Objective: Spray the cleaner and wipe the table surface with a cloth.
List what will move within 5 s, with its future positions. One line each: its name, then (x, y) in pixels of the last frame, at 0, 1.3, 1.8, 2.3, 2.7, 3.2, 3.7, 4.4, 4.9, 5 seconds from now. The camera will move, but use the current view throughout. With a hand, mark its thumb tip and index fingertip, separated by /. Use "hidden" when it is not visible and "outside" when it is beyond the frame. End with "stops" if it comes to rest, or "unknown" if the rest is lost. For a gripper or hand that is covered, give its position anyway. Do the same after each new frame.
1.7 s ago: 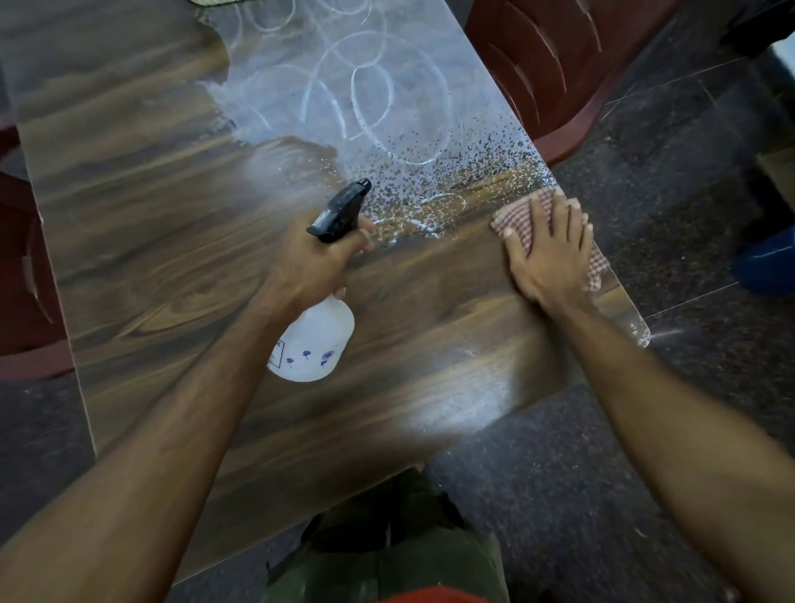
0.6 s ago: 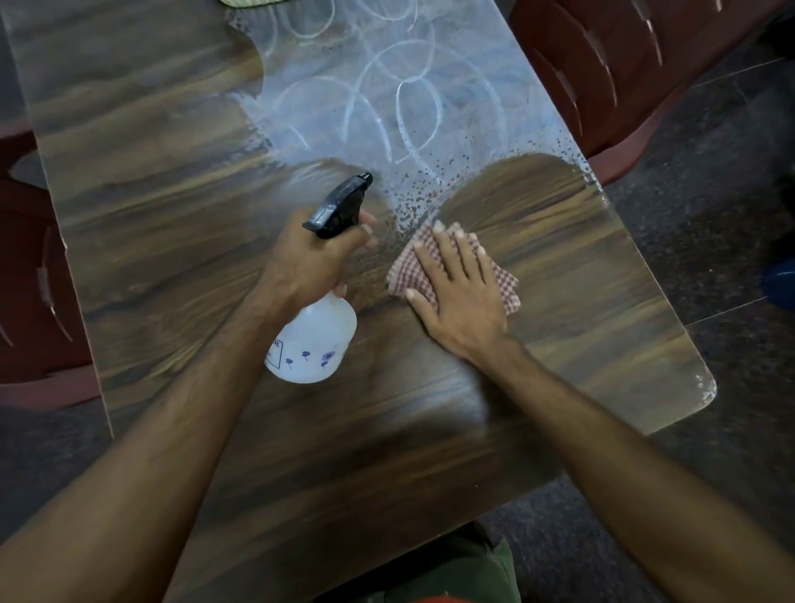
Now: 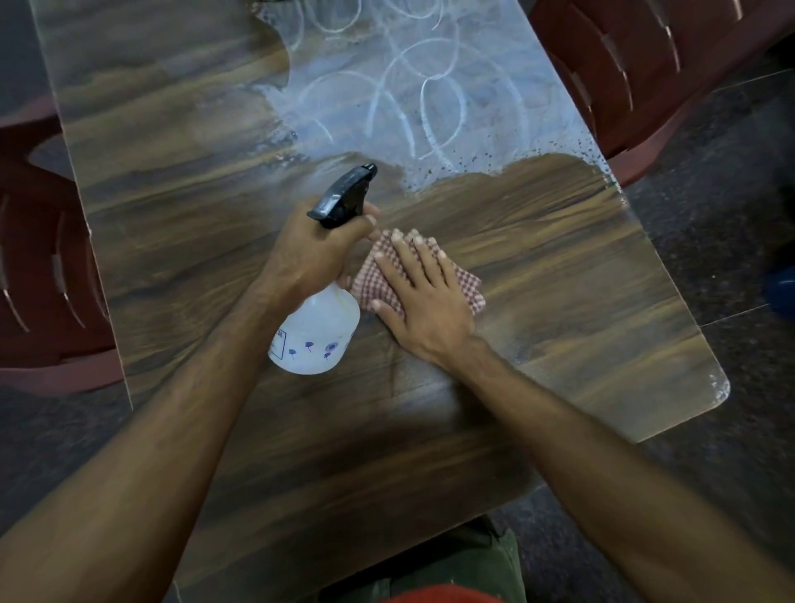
white spray bottle with black nozzle: (318, 308) (309, 300) (376, 294) (466, 283) (487, 260) (482, 254) (458, 225) (423, 280) (382, 305) (375, 303)
red and white checkered cloth: (415, 276) (381, 252) (518, 196) (584, 215) (585, 202) (591, 190) (591, 190) (588, 187) (560, 142) (521, 140)
left hand: (369, 219)/(375, 216) (351, 204)/(355, 203) (414, 196)/(418, 198) (516, 196)/(517, 204) (537, 172)/(533, 183) (530, 165)/(513, 175) (496, 131)/(477, 141) (453, 188)/(445, 200) (399, 203)/(401, 204) (392, 203)/(393, 205)
right hand: (377, 301)/(386, 254) (328, 288)/(332, 241) (483, 209)/(491, 170) (550, 229)/(557, 190) (549, 220)/(557, 177) (558, 201)/(568, 160) (556, 203)/(567, 162) (554, 201)/(565, 158) (524, 152)/(539, 116) (484, 150)/(496, 112)

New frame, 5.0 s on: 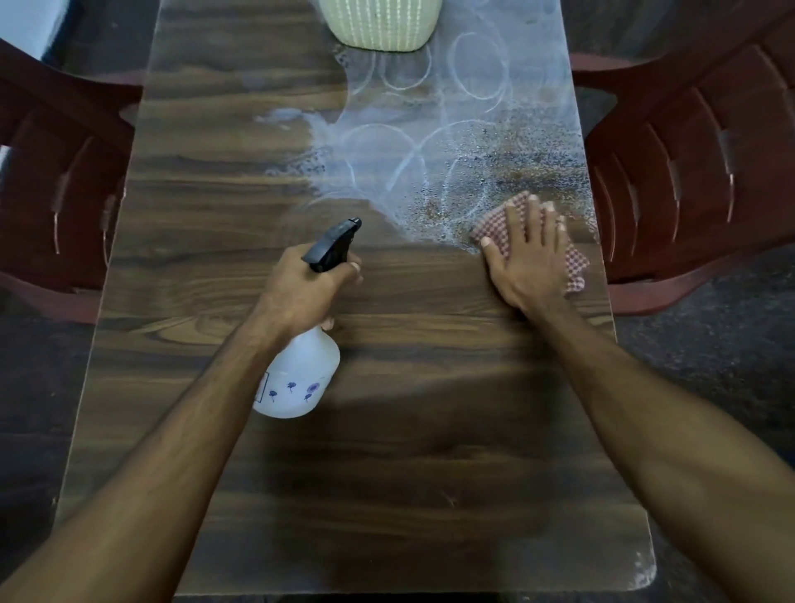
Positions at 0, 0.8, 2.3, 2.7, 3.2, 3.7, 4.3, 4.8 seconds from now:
white spray bottle with black nozzle: (304, 353) (304, 299) (209, 288) (177, 280) (149, 273) (145, 276) (229, 296) (386, 270)
red and white checkered cloth: (529, 240) (433, 227) (388, 213) (319, 173) (321, 158) (356, 198) (407, 241) (551, 155)
left hand: (356, 268)/(359, 269) (353, 215)/(356, 218) (249, 200)/(257, 200) (216, 194)/(226, 196) (186, 188)/(199, 188) (182, 188)/(196, 191) (278, 209)/(284, 212) (439, 190)/(441, 192)
right hand: (488, 239)/(516, 206) (394, 236)/(412, 198) (351, 229)/(367, 188) (277, 183)/(298, 147) (276, 160)/(304, 129) (314, 205)/(341, 171) (370, 254)/(386, 220) (513, 150)/(537, 126)

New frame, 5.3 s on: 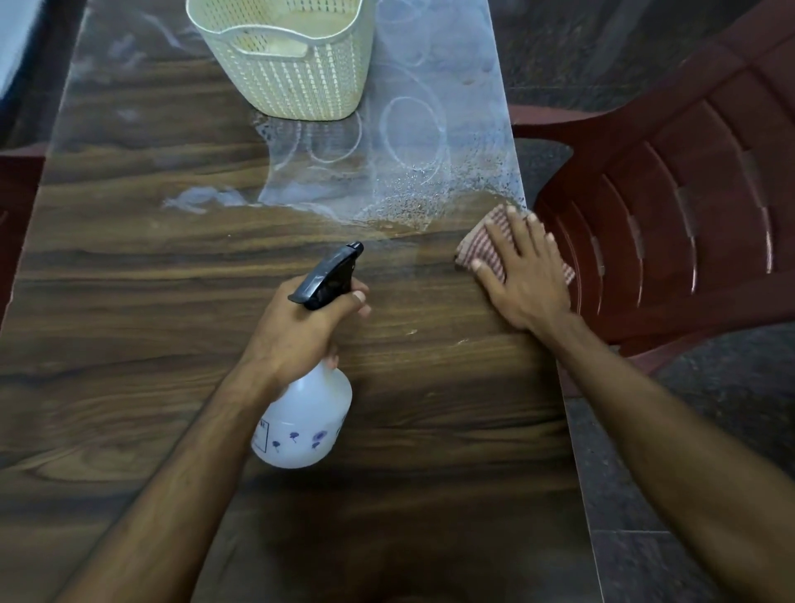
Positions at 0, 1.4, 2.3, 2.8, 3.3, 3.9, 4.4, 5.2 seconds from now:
white spray bottle with black nozzle: (308, 393) (163, 368) (54, 347) (15, 347) (7, 354) (14, 399) (150, 556) outside
red and white checkered cloth: (512, 249) (396, 203) (259, 232) (229, 198) (249, 185) (206, 244) (350, 324) (495, 519)
left hand: (357, 293)/(362, 291) (203, 269)/(216, 268) (90, 248)/(109, 248) (43, 245)/(67, 245) (34, 254)/(53, 252) (50, 282)/(70, 279) (187, 398)/(203, 393) outside
right hand: (476, 263)/(491, 224) (352, 206)/(379, 173) (218, 244)/(237, 205) (183, 202)/(208, 165) (203, 189)/(232, 154) (174, 230)/(188, 217) (335, 308)/(326, 292) (477, 521)/(448, 455)

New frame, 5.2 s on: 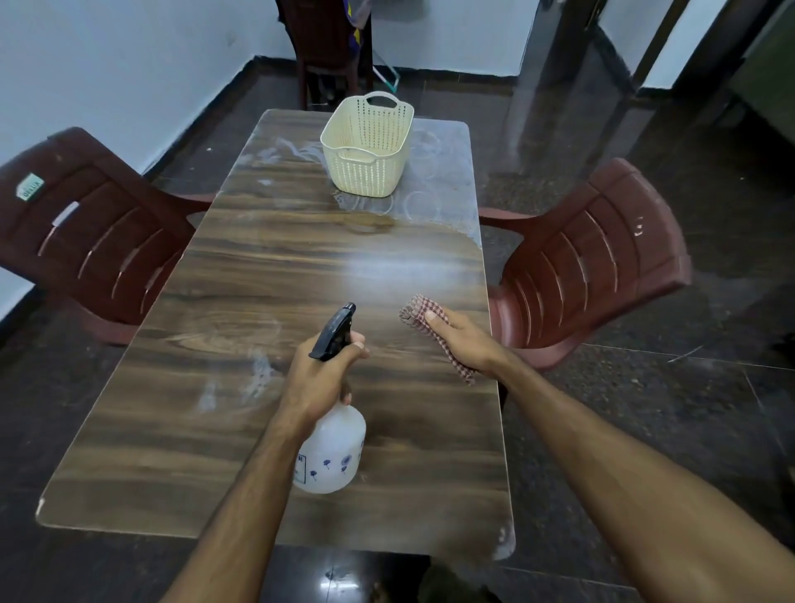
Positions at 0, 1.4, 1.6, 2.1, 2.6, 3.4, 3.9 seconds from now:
white spray bottle with black nozzle: (330, 430) (543, 290) (553, 257) (588, 212) (602, 184) (564, 146) (552, 122)
red and white checkered cloth: (435, 331) (567, 234) (573, 208) (587, 166) (589, 135) (531, 115) (502, 94)
left hand: (359, 346)/(363, 346) (549, 224)/(550, 224) (559, 194)/(561, 194) (585, 153)/(580, 156) (588, 133)/(586, 134) (540, 108)/(537, 110) (525, 90)/(521, 94)
right hand: (425, 315)/(417, 307) (574, 221)/(554, 224) (578, 196)/(560, 200) (596, 152)/(575, 154) (595, 123)/(574, 130) (530, 105)/(517, 115) (499, 87)/(487, 99)

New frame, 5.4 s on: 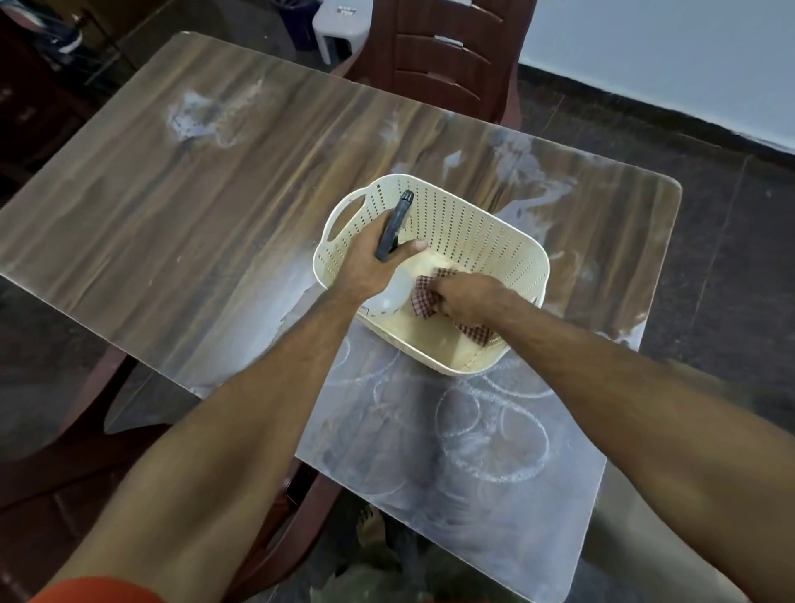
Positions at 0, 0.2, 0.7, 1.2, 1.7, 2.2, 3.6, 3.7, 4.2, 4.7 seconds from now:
white spray bottle with black nozzle: (389, 281) (383, 282) (373, 278) (373, 278) (233, 261) (161, 231) (181, 233) (182, 234) (152, 212) (128, 252)
red and white checkered cloth: (447, 305) (448, 311) (454, 309) (454, 309) (305, 244) (206, 202) (235, 217) (235, 216) (190, 168) (175, 123)
cream plastic basket with handles: (431, 271) (431, 271) (431, 271) (431, 272) (274, 229) (181, 191) (191, 200) stops
left hand: (427, 242)/(410, 220) (417, 268)/(397, 228) (316, 239)/(331, 221) (315, 236)/(326, 238) (158, 244)/(167, 249) (86, 228)/(93, 233) (175, 221)/(156, 216) (175, 222)/(158, 219) (127, 183)/(121, 186) (60, 162)/(68, 171)
right hand: (438, 303)/(433, 288) (429, 306)/(434, 286) (519, 272)/(533, 264) (521, 289)/(523, 277) (357, 174)/(352, 171) (259, 133)/(241, 131) (241, 236)/(220, 211) (242, 235)/(220, 213) (185, 156)/(187, 152) (178, 90)/(175, 104)

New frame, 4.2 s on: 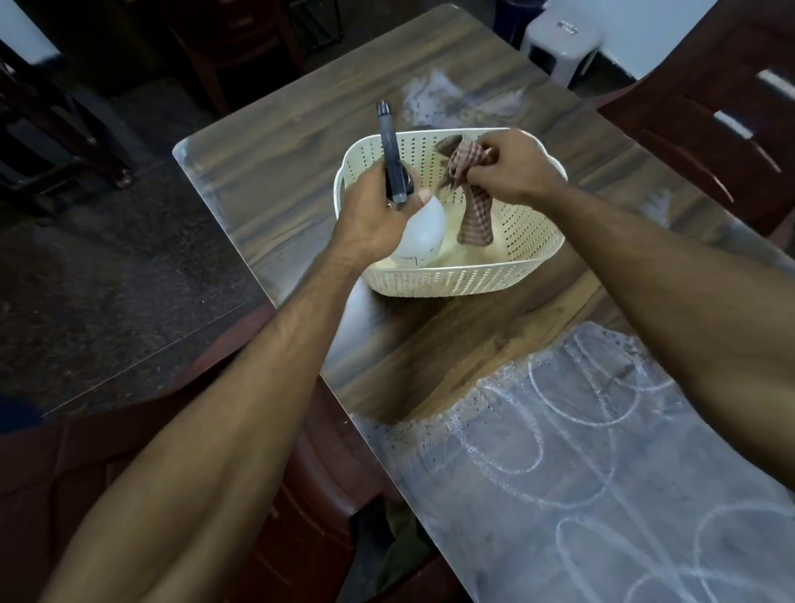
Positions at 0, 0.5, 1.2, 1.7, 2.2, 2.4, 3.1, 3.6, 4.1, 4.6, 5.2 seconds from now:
white spray bottle with black nozzle: (412, 220) (458, 310) outside outside outside outside outside outside (500, 590) (486, 531) (453, 528)
red and white checkered cloth: (471, 187) (657, 208) outside outside (758, 536) (735, 536) (736, 522) (663, 512) (661, 420) (677, 376) (640, 355)
left hand: (425, 190)/(411, 187) (522, 217)/(485, 211) outside/(583, 595) outside outside outside outside outside (573, 523)/(565, 502) (552, 464)/(546, 442) (506, 455)/(504, 435)
right hand: (474, 172)/(472, 166) (667, 160)/(669, 182) outside outside (790, 525)/(758, 503) (761, 514)/(747, 511) (763, 505)/(749, 497) (644, 535)/(648, 483) (634, 426)/(646, 383) (651, 373)/(665, 341) (611, 355)/(624, 323)

